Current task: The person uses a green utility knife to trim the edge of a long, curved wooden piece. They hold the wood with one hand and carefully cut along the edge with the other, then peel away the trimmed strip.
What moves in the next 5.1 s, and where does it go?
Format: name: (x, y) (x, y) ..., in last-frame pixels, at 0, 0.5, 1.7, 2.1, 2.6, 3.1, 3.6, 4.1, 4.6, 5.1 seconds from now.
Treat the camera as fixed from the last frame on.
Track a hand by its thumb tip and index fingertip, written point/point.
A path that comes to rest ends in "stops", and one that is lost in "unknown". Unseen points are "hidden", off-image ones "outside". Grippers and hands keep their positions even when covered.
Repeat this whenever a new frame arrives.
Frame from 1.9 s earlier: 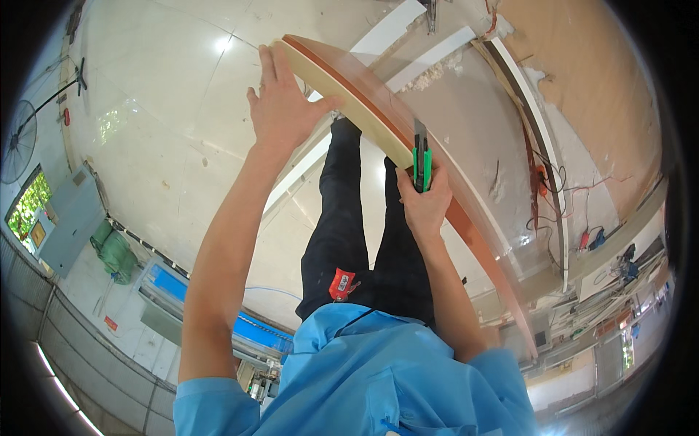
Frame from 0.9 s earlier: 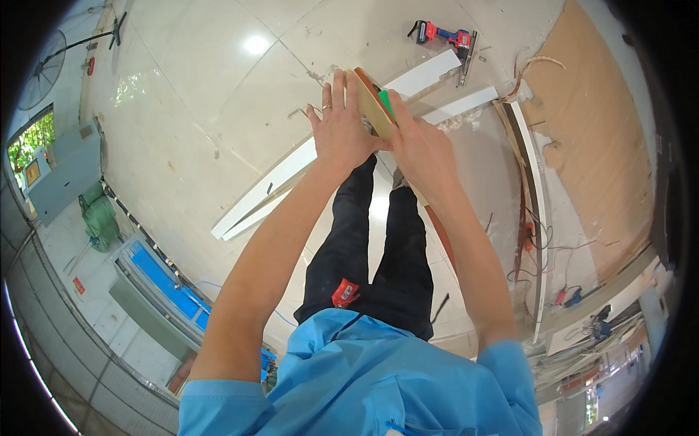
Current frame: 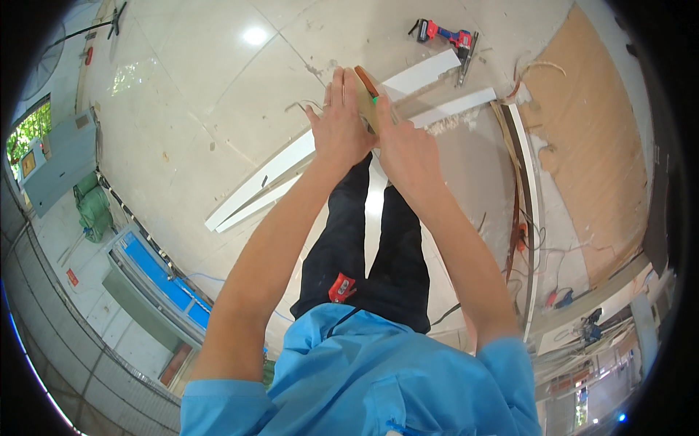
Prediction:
green utility knife: (375, 100) (379, 108) (388, 114) (391, 117) (393, 137) (399, 131) (475, 185) (431, 192) (424, 193) (425, 191)
flat beige strip: (368, 112) (370, 114) (381, 124) (385, 128) (384, 132) (384, 129) (387, 138) stops
left hand: (378, 131)/(345, 70) (380, 133)/(346, 70) (387, 144)/(351, 71) (387, 144)/(351, 72) (387, 147)/(349, 72) (384, 147)/(345, 72) (381, 140)/(340, 65) (379, 137)/(336, 62) stops
right hand: (387, 131)/(387, 98) (391, 145)/(391, 108) (405, 153)/(400, 114) (407, 150)/(403, 113) (408, 161)/(408, 113) (408, 161)/(409, 122) (457, 192)/(460, 191) (410, 203)/(430, 195) (402, 197)/(423, 191) (403, 197)/(422, 191)

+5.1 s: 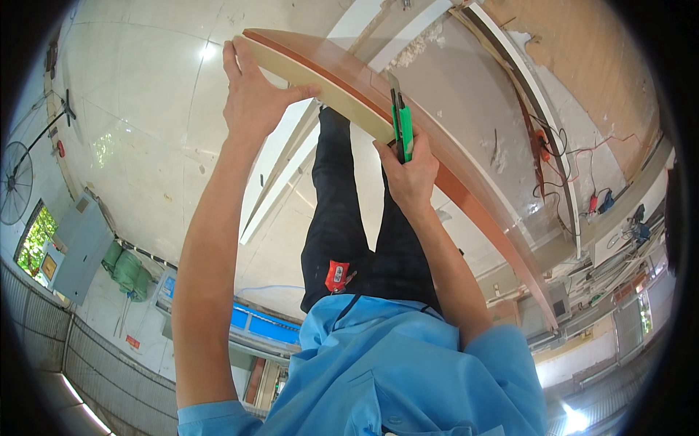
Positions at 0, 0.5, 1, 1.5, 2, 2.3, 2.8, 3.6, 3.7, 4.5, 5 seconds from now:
green utility knife: (402, 126) (412, 116) (321, 67) (312, 61) (324, 74) (324, 74) (335, 80) (342, 58) (329, 59) (307, 54) (352, 86)
flat beige strip: (323, 89) (327, 88) (311, 74) (310, 73) (310, 74) (307, 73) (312, 80) (323, 78) (324, 78) (326, 75) (328, 81)
left hand: (318, 91)/(236, 39) (324, 92)/(243, 41) (330, 96)/(253, 42) stops
right hand: (378, 143)/(399, 128) (387, 134)/(404, 112) (339, 93)/(331, 58) (339, 90)/(329, 54) (359, 106)/(340, 70) (358, 105)/(338, 69) (370, 115)/(351, 74) (350, 81)/(344, 41) (342, 82)/(335, 45) (336, 78)/(320, 43) (394, 124)/(367, 79)

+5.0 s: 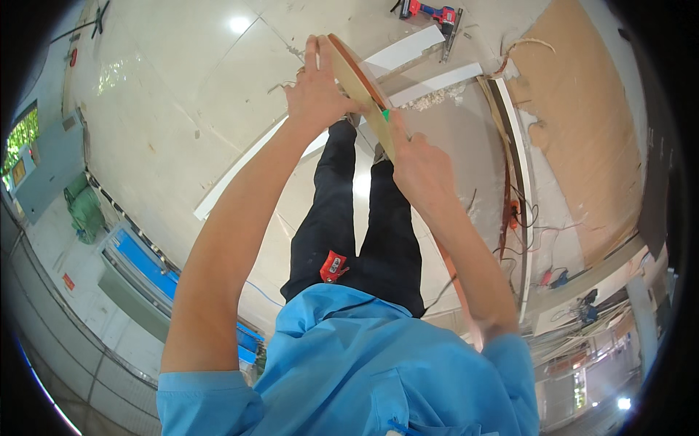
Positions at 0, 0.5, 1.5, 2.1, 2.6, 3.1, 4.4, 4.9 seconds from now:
green utility knife: (386, 114) (434, 142) (419, 144) (410, 153) (403, 153) (397, 152) (406, 173) (401, 160)
left hand: (362, 112)/(321, 41) (360, 108)/(315, 36) (355, 109)/(321, 43) (378, 135)/(333, 57) stops
right hand: (406, 157)/(399, 114) (433, 169)/(442, 133) (400, 157)/(418, 159) (410, 175)/(421, 147) (410, 180)/(415, 148) (413, 192)/(413, 152) (414, 205)/(418, 168) (415, 196)/(417, 158)

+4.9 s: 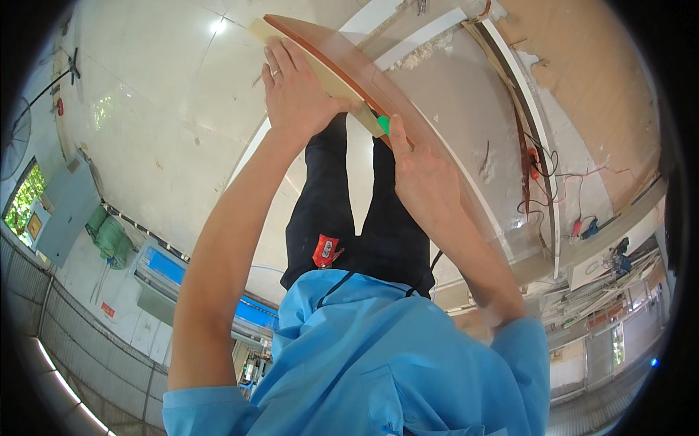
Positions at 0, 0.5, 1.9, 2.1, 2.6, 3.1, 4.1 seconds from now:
green utility knife: (383, 124) (399, 138) (368, 97) (374, 100) (351, 85) (381, 109) (350, 83)
left hand: (354, 103)/(286, 39) (350, 100)/(284, 37) (353, 88)/(293, 42) (354, 92)/(293, 42) (358, 99)/(293, 40) (351, 98)/(287, 34) (357, 101)/(289, 37)
right hand: (408, 161)/(399, 119) (420, 177)/(416, 137) (371, 121)/(354, 79) (377, 121)/(358, 79) (385, 121)/(360, 79) (404, 139)/(387, 96) (381, 117)/(359, 75)

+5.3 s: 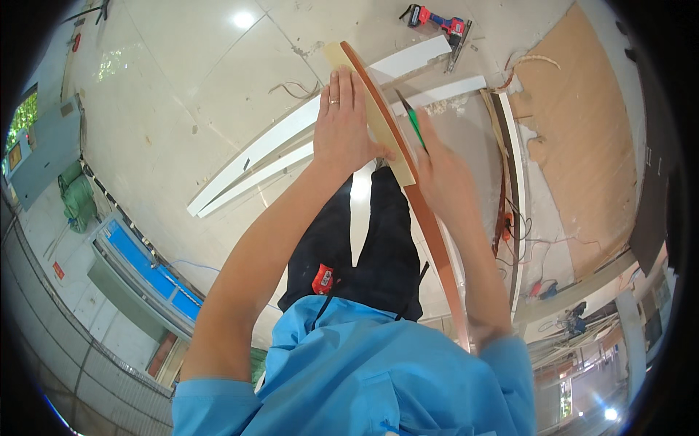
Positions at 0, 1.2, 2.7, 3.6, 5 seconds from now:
green utility knife: (414, 121) (395, 136) (458, 198) (374, 188) (199, 188)
flat beige strip: (377, 117) (374, 117) (374, 114) (306, 142) (212, 141)
left hand: (389, 151)/(354, 73) (385, 150)/(350, 70) (379, 124)/(341, 66) (279, 115)/(284, 105) (358, 53)/(354, 49)
right hand: (420, 159)/(423, 117) (412, 175)/(405, 128) (448, 212)/(462, 180) (352, 187)/(372, 187) (199, 168)/(195, 172)

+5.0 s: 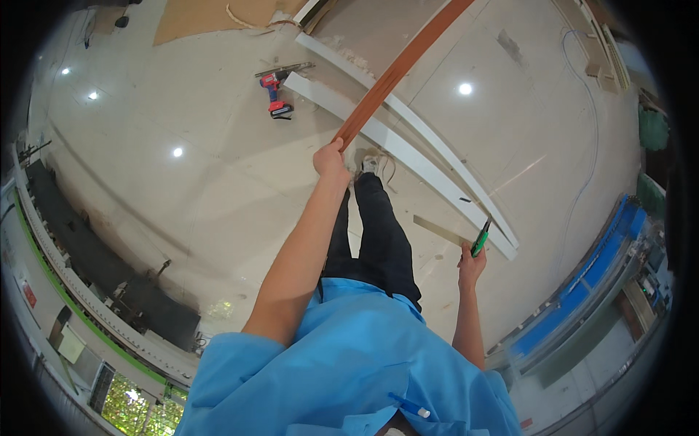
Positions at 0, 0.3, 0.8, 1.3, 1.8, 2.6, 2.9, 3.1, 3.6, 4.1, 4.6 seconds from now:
green utility knife: (481, 240) (463, 232) (472, 208) (465, 206) (465, 207) (463, 208) (461, 209) (462, 210) (461, 208) (461, 213) (461, 216)
flat beige strip: (441, 232) (432, 228) (440, 202) (436, 202) (435, 200) (434, 200) (433, 202) (433, 202) (431, 201) (432, 207) (430, 209)
left hand: (338, 136)/(337, 140) (334, 139)/(332, 142) (323, 139)/(321, 147) (326, 145)/(323, 154) (325, 142)/(323, 150) (327, 143)/(325, 148) (325, 144)/(324, 148) (320, 149)/(322, 150) (324, 151)/(324, 149) (329, 153)/(325, 148) (337, 157)/(329, 148)
right hand: (464, 241)/(467, 246) (449, 237)/(452, 242) (456, 213)/(459, 217) (451, 211)/(453, 216) (450, 211)/(453, 215) (448, 211)/(451, 215) (447, 214)/(449, 216) (447, 214)/(450, 217) (445, 213)/(448, 216) (447, 218)/(450, 221) (445, 221)/(449, 224)

